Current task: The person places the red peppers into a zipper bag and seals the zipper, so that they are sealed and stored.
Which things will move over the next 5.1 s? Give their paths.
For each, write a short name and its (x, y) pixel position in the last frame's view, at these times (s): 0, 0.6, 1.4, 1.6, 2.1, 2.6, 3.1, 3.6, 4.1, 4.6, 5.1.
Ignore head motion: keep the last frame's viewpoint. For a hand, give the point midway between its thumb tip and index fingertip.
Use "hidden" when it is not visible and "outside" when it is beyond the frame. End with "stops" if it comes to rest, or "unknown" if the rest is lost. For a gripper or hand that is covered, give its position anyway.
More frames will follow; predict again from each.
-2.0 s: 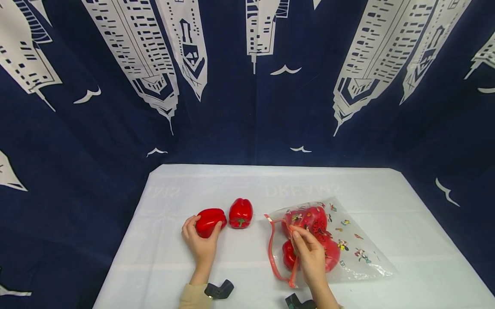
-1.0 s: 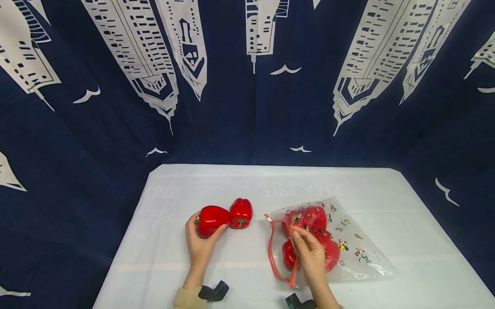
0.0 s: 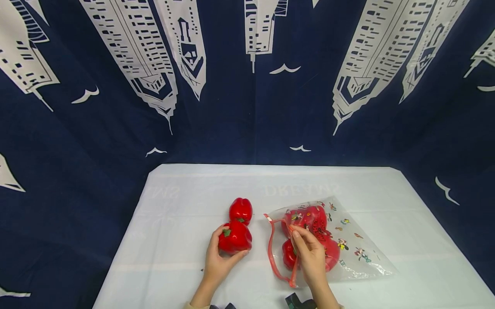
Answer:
red bell pepper: (235, 238) (260, 251) (277, 257) (279, 257) (282, 256) (284, 256) (285, 256) stops
left hand: (243, 238) (265, 252) (276, 255) (279, 256) (285, 256) (288, 256) (290, 255) (287, 253) (289, 256) (272, 241) (239, 213)

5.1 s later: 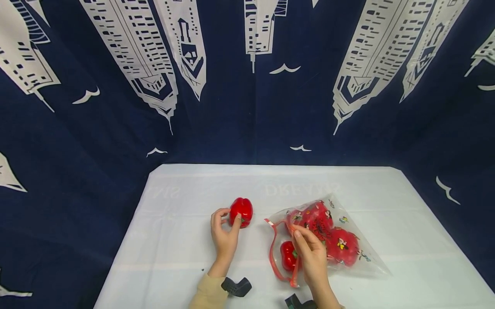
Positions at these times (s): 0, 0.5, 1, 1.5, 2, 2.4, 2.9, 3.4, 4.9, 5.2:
red bell pepper: (241, 212) (240, 212) (239, 211) (240, 209) (239, 215) (247, 224) (256, 232) (265, 237) (275, 239) (277, 237)
left hand: (240, 213) (244, 212) (244, 213) (244, 212) (242, 217) (247, 226) (255, 230) (265, 237) (277, 242) (280, 240)

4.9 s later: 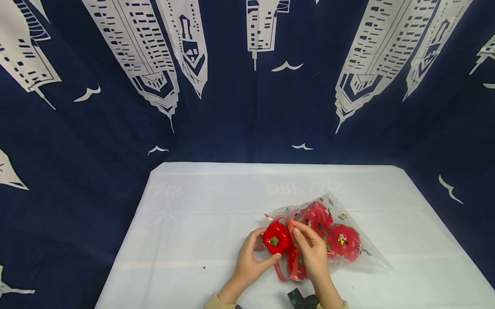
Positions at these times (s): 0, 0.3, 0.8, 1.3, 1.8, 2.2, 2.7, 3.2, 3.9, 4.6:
clear printed zipper bag with red peppers: (324, 236) (324, 236) (324, 236) (324, 236) (324, 237) (321, 236) (317, 235) (315, 235) (306, 233) (297, 233)
left hand: (279, 241) (281, 238) (284, 234) (285, 242) (287, 248) (287, 247) (285, 246) (284, 246) (260, 223) (247, 222)
right hand: (299, 225) (299, 226) (298, 228) (299, 228) (298, 228) (297, 230) (291, 233) (290, 233) (290, 234) (288, 238)

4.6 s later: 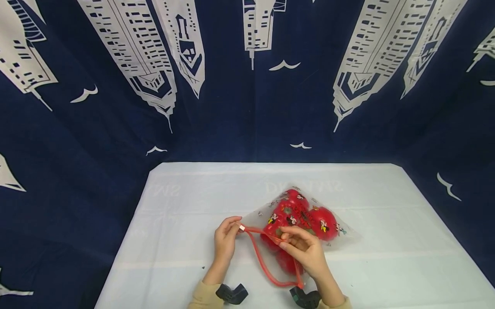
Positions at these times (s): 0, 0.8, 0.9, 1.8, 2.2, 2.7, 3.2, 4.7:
clear printed zipper bag with red peppers: (295, 232) (288, 230) (287, 230) (283, 230) (275, 226) (264, 220) (262, 217) (263, 222)
left hand: (246, 221) (239, 217) (238, 216) (233, 217) (226, 219) (220, 224) (219, 227) (219, 235)
right hand: (286, 238) (299, 245) (303, 246) (310, 250) (302, 241) (294, 227) (291, 221) (298, 261)

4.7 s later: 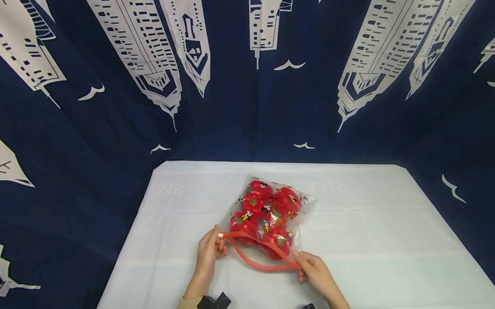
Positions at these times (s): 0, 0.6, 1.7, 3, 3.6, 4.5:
clear printed zipper bag with red peppers: (266, 221) (268, 214) (271, 208) (275, 211) (276, 211) (270, 208)
left hand: (223, 234) (220, 224) (233, 227) (247, 238) (245, 236) (231, 232)
right hand: (301, 261) (314, 247) (314, 247) (248, 237) (256, 235) (275, 234)

